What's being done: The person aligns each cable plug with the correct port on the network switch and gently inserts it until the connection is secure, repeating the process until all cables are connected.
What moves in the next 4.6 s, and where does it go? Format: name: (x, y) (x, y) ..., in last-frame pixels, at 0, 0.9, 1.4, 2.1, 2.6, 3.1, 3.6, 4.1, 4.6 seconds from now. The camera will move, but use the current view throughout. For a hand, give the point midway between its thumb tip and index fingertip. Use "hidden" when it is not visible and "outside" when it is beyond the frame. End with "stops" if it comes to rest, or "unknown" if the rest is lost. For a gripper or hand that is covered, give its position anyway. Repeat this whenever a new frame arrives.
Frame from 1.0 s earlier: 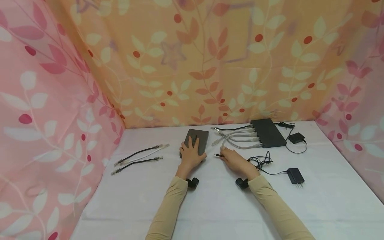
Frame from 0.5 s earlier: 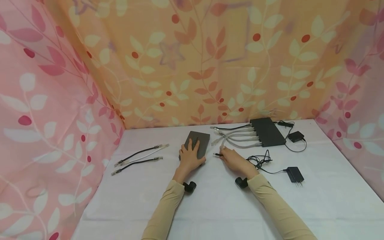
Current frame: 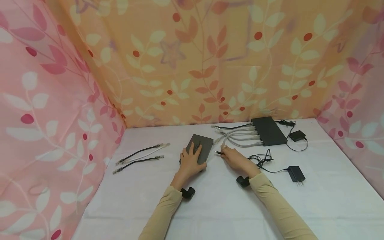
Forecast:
gray network switch: (198, 149) (200, 154) (202, 157) (206, 159) stops
left hand: (203, 154) (204, 161) (205, 166) (211, 169) (210, 169) (214, 165) (216, 161) stops
right hand: (221, 156) (223, 151) (223, 151) (225, 151) (224, 153) (230, 162) (228, 166) stops

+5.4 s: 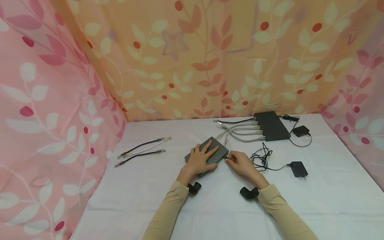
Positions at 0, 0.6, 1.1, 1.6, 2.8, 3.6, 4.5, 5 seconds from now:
gray network switch: (208, 155) (207, 155) (207, 155) (208, 155) (207, 157) (212, 159) (220, 162) (227, 164)
left hand: (217, 156) (218, 157) (218, 157) (209, 163) (196, 161) (203, 167) (209, 174) (225, 176)
right hand: (227, 162) (227, 161) (226, 160) (226, 160) (225, 155) (223, 157) (228, 154) (231, 153)

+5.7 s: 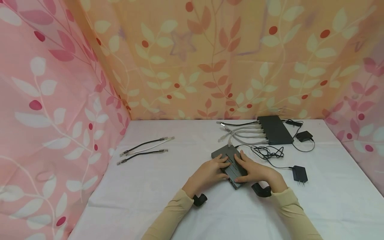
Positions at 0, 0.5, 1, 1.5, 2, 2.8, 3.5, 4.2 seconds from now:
short black ethernet cable: (142, 153) (142, 153) (142, 153) (142, 153) (145, 156) (152, 166) (164, 166) (181, 175)
left hand: (230, 172) (214, 162) (184, 151) (164, 151) (167, 152) (174, 150) (188, 156) (204, 169)

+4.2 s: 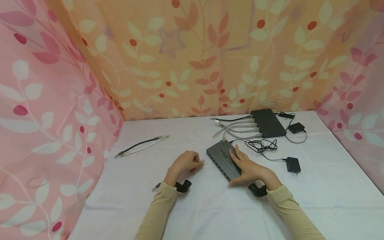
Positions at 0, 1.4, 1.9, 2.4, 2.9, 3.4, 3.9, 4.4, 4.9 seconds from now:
short black ethernet cable: (176, 173) (187, 177) (190, 178) (192, 179) stops
left hand: (200, 166) (211, 172) (215, 175) (216, 174) (219, 173) (219, 171) stops

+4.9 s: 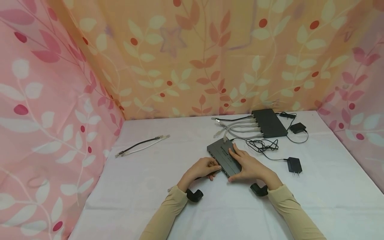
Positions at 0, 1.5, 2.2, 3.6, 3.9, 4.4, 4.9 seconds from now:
short white ethernet cable: (146, 147) (146, 147) (146, 147) (148, 154) (152, 158) (154, 157) (159, 158)
left hand: (220, 169) (175, 144) (166, 141) (166, 142) (169, 142) (173, 144) (177, 143)

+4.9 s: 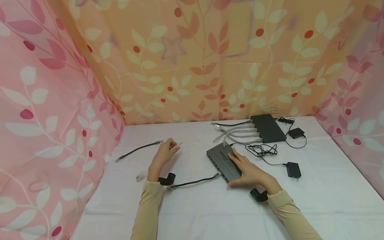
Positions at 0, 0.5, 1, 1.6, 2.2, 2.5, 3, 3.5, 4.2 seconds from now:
short white ethernet cable: (159, 162) (165, 162) (171, 160) (176, 164) (180, 171) (183, 174) (186, 177) (188, 179) (190, 181)
left hand: (177, 147) (183, 148) (190, 150) (195, 151) (202, 160) (204, 164) (208, 168) (211, 170) (212, 170)

